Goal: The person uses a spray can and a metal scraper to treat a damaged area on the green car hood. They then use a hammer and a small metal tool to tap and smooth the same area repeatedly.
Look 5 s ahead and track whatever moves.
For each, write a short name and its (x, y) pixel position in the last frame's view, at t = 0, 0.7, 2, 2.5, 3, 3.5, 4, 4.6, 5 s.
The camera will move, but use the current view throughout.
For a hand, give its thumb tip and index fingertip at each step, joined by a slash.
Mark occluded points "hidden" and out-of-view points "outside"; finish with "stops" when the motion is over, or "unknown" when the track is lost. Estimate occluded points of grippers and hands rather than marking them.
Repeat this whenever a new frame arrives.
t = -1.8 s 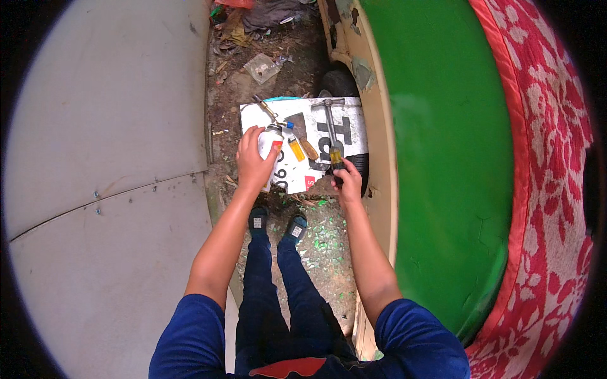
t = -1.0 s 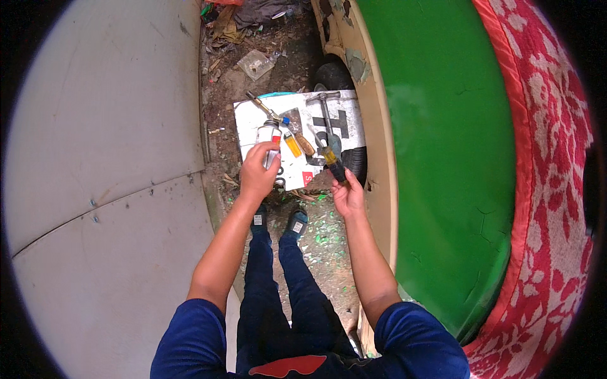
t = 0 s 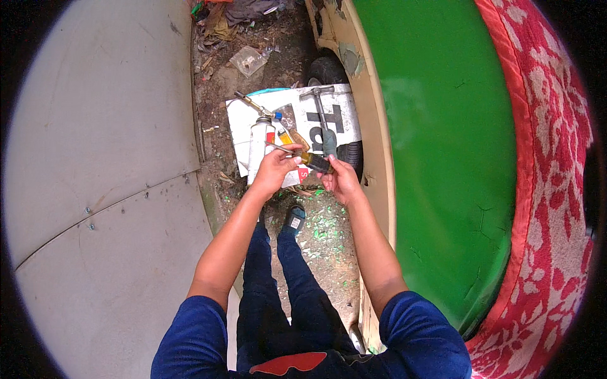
screwdriver with black and yellow handle: (305, 157) (280, 152) (286, 273) (344, 334) (360, 369) (363, 362) (365, 351) (375, 332) (374, 326)
metal hammer with gray grip: (322, 112) (322, 113) (402, 314) (394, 378) outside outside outside outside outside
left hand: (299, 159)/(301, 147) (274, 143)/(277, 142) (284, 268)/(313, 256) (359, 332)/(359, 331) (359, 373)/(375, 359) (362, 366)/(369, 359) (363, 353)/(373, 351) (376, 335)/(382, 332) (377, 329)/(381, 324)
right hand: (331, 155)/(322, 161) (323, 151)/(337, 139) (373, 329)/(376, 317) (364, 377)/(365, 374) outside outside outside stops

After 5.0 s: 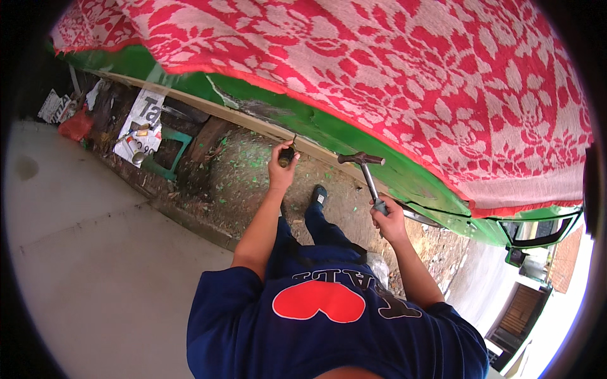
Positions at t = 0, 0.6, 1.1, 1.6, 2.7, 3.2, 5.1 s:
screwdriver with black and yellow handle: (286, 154) (249, 142) (257, 138) (269, 137) (269, 140) (271, 135) (269, 143)
metal hammer with gray grip: (369, 180) (339, 170) (339, 162) (315, 171) (310, 170) (292, 169) (294, 179)
left hand: (298, 155)/(289, 147) (260, 140)/(253, 131) (258, 144)/(259, 128) (263, 142)/(271, 127) (262, 144)/(272, 128) (263, 140)/(273, 126) (269, 143)/(273, 137)
right hand: (371, 212)/(370, 203) (348, 203)/(347, 192) (344, 193)/(343, 183) (312, 197)/(315, 192) (305, 187)/(307, 187) (292, 188)/(295, 186) (294, 197)/(300, 194)

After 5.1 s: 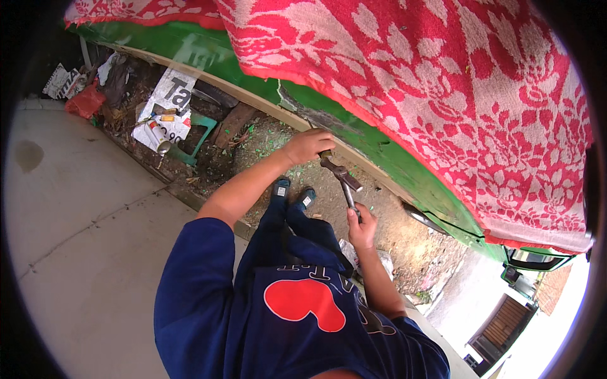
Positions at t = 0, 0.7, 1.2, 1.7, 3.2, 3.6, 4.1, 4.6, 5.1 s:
screwdriver with black and yellow handle: (324, 152) (330, 150) (329, 149) (327, 160) (319, 158) (323, 153) (324, 154) (326, 154) (312, 151)
metal hammer with gray grip: (347, 191) (354, 194) (365, 191) (352, 211) (324, 198) (322, 187) (324, 188) (327, 186) (339, 206)
left hand: (324, 150)/(330, 146) (325, 148)/(335, 145) (321, 148)/(332, 146) (324, 154)/(331, 155) (315, 160)/(326, 156) (317, 158)/(330, 153) (317, 156)/(330, 152) (322, 158)/(331, 152) (308, 155)/(319, 150)
right hand: (347, 210)/(351, 206) (346, 206)/(349, 204) (359, 206)/(357, 206) (337, 223)/(329, 223) (306, 206)/(296, 204) (307, 202)/(295, 201) (312, 204)/(300, 202) (315, 199)/(303, 199) (322, 210)/(309, 206)

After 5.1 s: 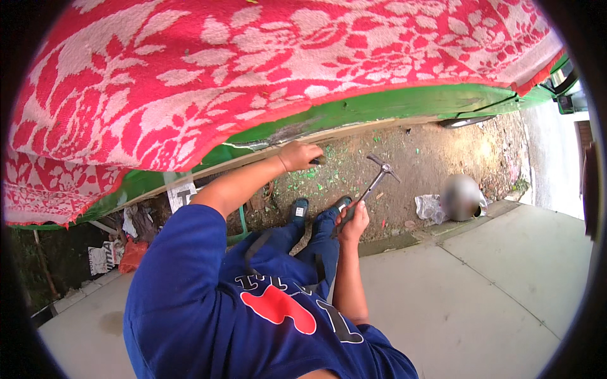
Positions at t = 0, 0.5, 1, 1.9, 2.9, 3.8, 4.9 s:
screwdriver with black and yellow handle: (316, 160) (325, 165) (327, 160) (327, 154) (328, 166) (326, 164) (315, 159)
metal hammer with gray grip: (373, 185) (370, 188) (368, 190) (375, 186) (368, 201) (360, 198) (341, 185)

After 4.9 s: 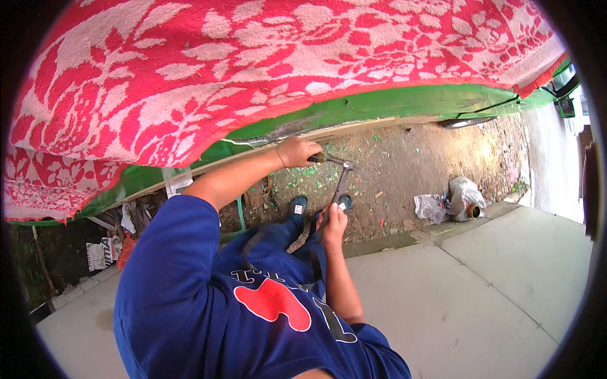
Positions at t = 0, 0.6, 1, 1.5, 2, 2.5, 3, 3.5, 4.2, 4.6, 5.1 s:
screwdriver with black and yellow handle: (315, 157) (324, 162) (324, 158) (319, 165) (312, 164) (296, 163) (288, 166) (292, 161) (292, 163) (286, 165) (278, 161)
metal hammer with gray grip: (340, 183) (369, 195) (347, 181) (373, 193) (375, 196) (401, 170) (386, 137) (366, 133) (343, 166) (348, 160) (350, 156)
left hand: (313, 165)/(319, 152) (321, 167)/(327, 157) (323, 165)/(328, 153) (318, 170)/(323, 159) (308, 173)/(318, 157) (299, 170)/(301, 156) (296, 168)/(291, 158) (301, 165)/(295, 154) (301, 163)/(293, 155) (298, 163)/(288, 157) (289, 160)/(279, 154)
right hand: (335, 203)/(325, 210) (358, 213)/(345, 217) (338, 202)/(329, 212) (362, 210)/(350, 216) (367, 216)/(355, 223) (398, 193)/(389, 206) (399, 157)/(400, 171) (385, 152)/(394, 161) (364, 176)/(364, 167) (369, 171)/(371, 166) (372, 169)/(375, 164)

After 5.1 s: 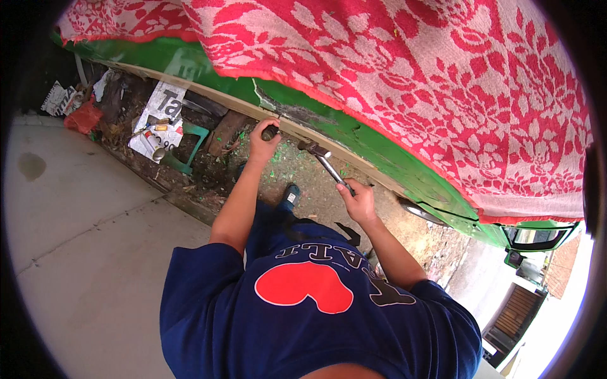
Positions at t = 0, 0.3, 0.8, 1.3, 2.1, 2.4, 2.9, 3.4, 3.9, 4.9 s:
screwdriver with black and yellow handle: (270, 131) (261, 122) (265, 131) (259, 129) (263, 125) (257, 127) (262, 124) stops
metal hammer with gray grip: (328, 167) (328, 163) (321, 154) (320, 153) (296, 147) (317, 153) (308, 150) (288, 158) (286, 168) (296, 148)
left hand: (279, 136)/(276, 126) (270, 128)/(268, 118) (271, 138)/(271, 128) (266, 136)/(267, 124) (270, 133)/(270, 121) (263, 134)/(265, 123) (269, 132)/(270, 120) (269, 141)/(273, 131) (270, 137)/(273, 126) (272, 135)/(272, 123)
right hand: (337, 187)/(340, 186) (338, 183)/(341, 181) (329, 176)/(335, 174) (325, 176)/(331, 175) (302, 169)/(308, 166) (319, 176)/(324, 177) (312, 174)/(319, 172) (300, 178)/(308, 171) (303, 179)/(309, 170) (308, 162)/(316, 158)

